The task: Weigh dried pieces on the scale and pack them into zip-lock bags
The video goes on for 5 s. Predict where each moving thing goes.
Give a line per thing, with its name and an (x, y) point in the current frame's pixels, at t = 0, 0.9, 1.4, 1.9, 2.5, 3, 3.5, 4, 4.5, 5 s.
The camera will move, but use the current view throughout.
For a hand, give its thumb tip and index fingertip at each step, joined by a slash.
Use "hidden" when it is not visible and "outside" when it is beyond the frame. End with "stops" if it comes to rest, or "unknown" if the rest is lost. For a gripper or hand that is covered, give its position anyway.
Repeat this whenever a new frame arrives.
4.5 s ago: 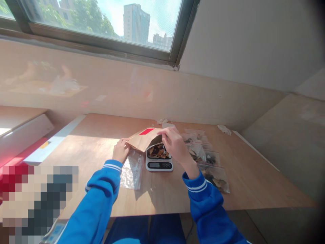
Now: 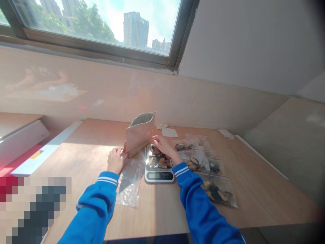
clear zip-lock bag: (129, 183) (129, 183) (129, 183) (129, 183) (129, 183) (129, 183) (129, 183) (129, 183) (124, 177) (126, 177)
left hand: (126, 153)/(124, 150) (126, 153)/(124, 150) (128, 151)/(125, 148) (128, 151)/(125, 148) (127, 151)/(126, 148) (127, 152)/(126, 148) (127, 151)/(125, 152) (124, 154)/(120, 150) (140, 185)/(137, 188) (136, 184)/(135, 192)
right hand: (155, 140)/(152, 140) (165, 146)/(165, 146) (164, 128)/(164, 128) (145, 115)/(144, 117) (140, 115)/(138, 119) (177, 154)/(171, 155) (181, 169)/(177, 170) (181, 169)/(176, 170) (183, 172)/(177, 172) (184, 173)/(178, 174)

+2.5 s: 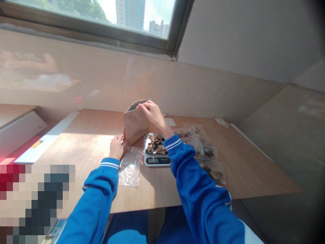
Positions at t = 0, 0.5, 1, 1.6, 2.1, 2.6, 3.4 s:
clear zip-lock bag: (130, 167) (130, 167) (130, 167) (130, 167) (125, 163) (127, 163) (129, 156)
left hand: (126, 140)/(125, 137) (126, 141)/(125, 137) (127, 140)/(124, 140) (123, 142)/(120, 138) (140, 169)/(138, 172) (136, 168)/(136, 175) (123, 151)/(121, 161)
right hand: (138, 104)/(136, 108) (174, 141)/(169, 142) (178, 154)/(174, 155) (178, 154)/(174, 156) (180, 156)/(175, 157) (181, 157)/(175, 159) (167, 148)/(166, 144)

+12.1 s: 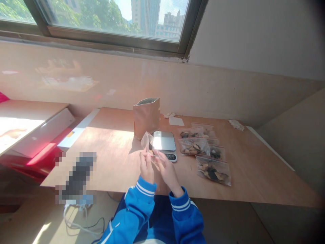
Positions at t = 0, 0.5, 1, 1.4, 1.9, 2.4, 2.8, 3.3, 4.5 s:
clear zip-lock bag: (149, 147) (157, 156) (159, 159) (160, 160) (161, 160) (160, 160) (159, 160) (160, 161) (156, 162)
bunch of dried brown and black slices: (150, 147) (157, 159) (158, 161) (159, 164) (160, 164) (160, 163) (159, 163) (159, 164) (156, 164)
left hand: (148, 154)/(151, 158) (146, 147)/(147, 148) (147, 148)/(146, 148) (147, 148)/(146, 149) (150, 150)/(149, 151) (151, 150)/(150, 150) (152, 151)/(151, 150) (155, 153)/(154, 152) (156, 155)/(155, 155)
right hand: (156, 157)/(155, 149) (173, 153)/(166, 151) (178, 154)/(173, 154) (178, 154)/(174, 156) (173, 154)/(171, 154) (173, 153)/(172, 154) (170, 154)/(169, 153) (168, 155)/(167, 154) (160, 153)/(157, 157)

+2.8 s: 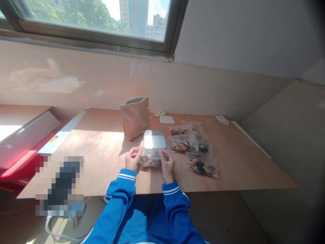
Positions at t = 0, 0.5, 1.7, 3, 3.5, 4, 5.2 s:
clear zip-lock bag: (150, 159) (150, 160) (147, 160) (165, 163) (183, 159) (182, 158) (131, 154)
bunch of dried brown and black slices: (150, 161) (150, 162) (147, 162) (166, 167) (182, 163) (180, 161) (128, 156)
left hand: (142, 150)/(141, 149) (146, 151)/(145, 151) (146, 153)/(146, 154) (147, 154)/(151, 157) (134, 148)/(130, 144) (132, 134)/(126, 125) (141, 153)/(143, 158)
right hand: (160, 151)/(160, 151) (158, 152)/(158, 152) (150, 152)/(148, 156) (178, 153)/(175, 157) (190, 149)/(194, 142) (187, 152)/(186, 147) (140, 154)/(141, 155)

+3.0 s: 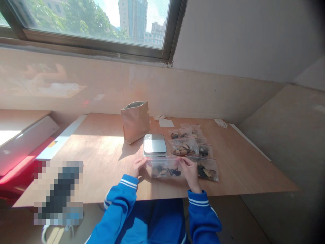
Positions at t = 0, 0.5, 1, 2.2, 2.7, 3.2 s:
clear zip-lock bag: (165, 167) (183, 164) (182, 162) (131, 159) (135, 166) (137, 168)
bunch of dried brown and black slices: (166, 171) (182, 168) (180, 165) (128, 161) (139, 176) (141, 177)
left hand: (147, 158)/(151, 161) (134, 152)/(130, 148) (131, 138)/(126, 130) (141, 158)/(143, 162) (136, 158)/(137, 166) (138, 160)/(138, 170)
right hand: (179, 157)/(175, 161) (190, 153)/(194, 146) (187, 156)/(186, 151) (141, 159)/(141, 159) (134, 161)/(134, 162) (137, 160)/(139, 163)

